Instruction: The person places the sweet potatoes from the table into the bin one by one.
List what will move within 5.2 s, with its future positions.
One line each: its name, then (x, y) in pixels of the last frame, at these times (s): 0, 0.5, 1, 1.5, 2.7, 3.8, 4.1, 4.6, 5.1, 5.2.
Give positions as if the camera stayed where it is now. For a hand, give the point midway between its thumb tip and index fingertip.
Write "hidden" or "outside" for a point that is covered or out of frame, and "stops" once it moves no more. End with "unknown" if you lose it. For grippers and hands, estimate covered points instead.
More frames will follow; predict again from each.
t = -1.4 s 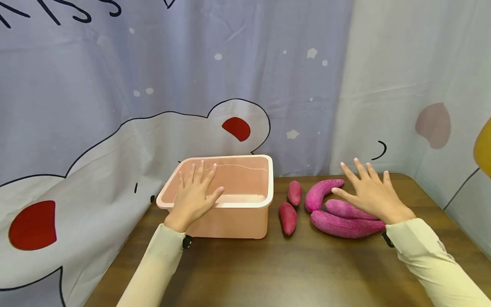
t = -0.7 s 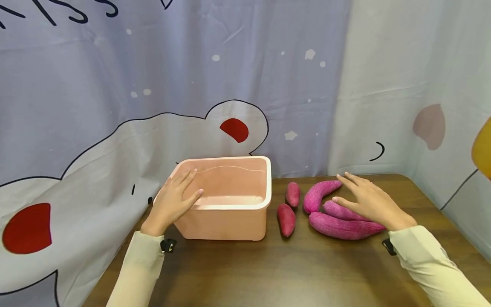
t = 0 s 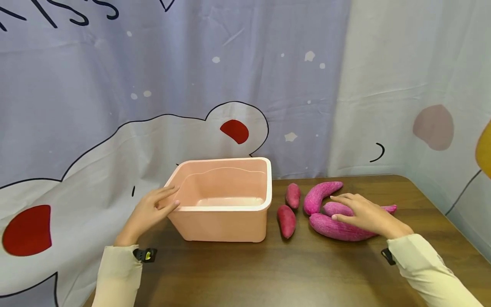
large pink sweet potato: (344, 230) (344, 230) (343, 229) (343, 229) (344, 229) (342, 225) (338, 219) (331, 208) (320, 190) (316, 186)
left hand: (180, 195) (180, 202) (180, 206) stops
right hand: (329, 207) (327, 219) (328, 225) (331, 224) (330, 225) (328, 221) (324, 216) (317, 202) (307, 187) (304, 184)

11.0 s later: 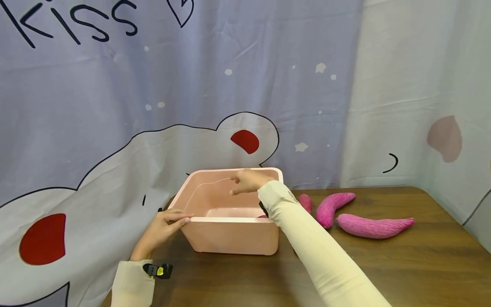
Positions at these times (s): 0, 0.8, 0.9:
right hand: (231, 187) (245, 167) (251, 166)

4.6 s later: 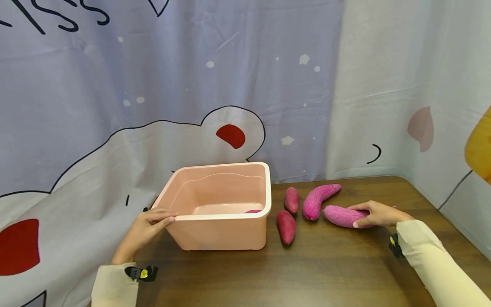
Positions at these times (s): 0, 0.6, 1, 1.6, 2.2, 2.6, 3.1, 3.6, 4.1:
long tapered pink sweet potato: (357, 217) (356, 217) (355, 213) (348, 203) (337, 195) (325, 190) (310, 183) (303, 179) (289, 174)
right hand: (347, 217) (347, 216) (345, 211) (338, 199) (325, 191) (313, 185) (299, 178) (291, 175) (278, 171)

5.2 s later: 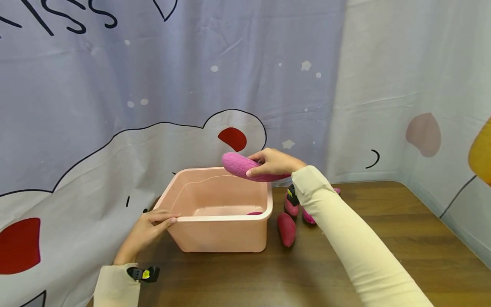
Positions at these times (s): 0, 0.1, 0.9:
long tapered pink sweet potato: (255, 171) (251, 170) (227, 174)
right hand: (245, 169) (243, 169) (221, 174)

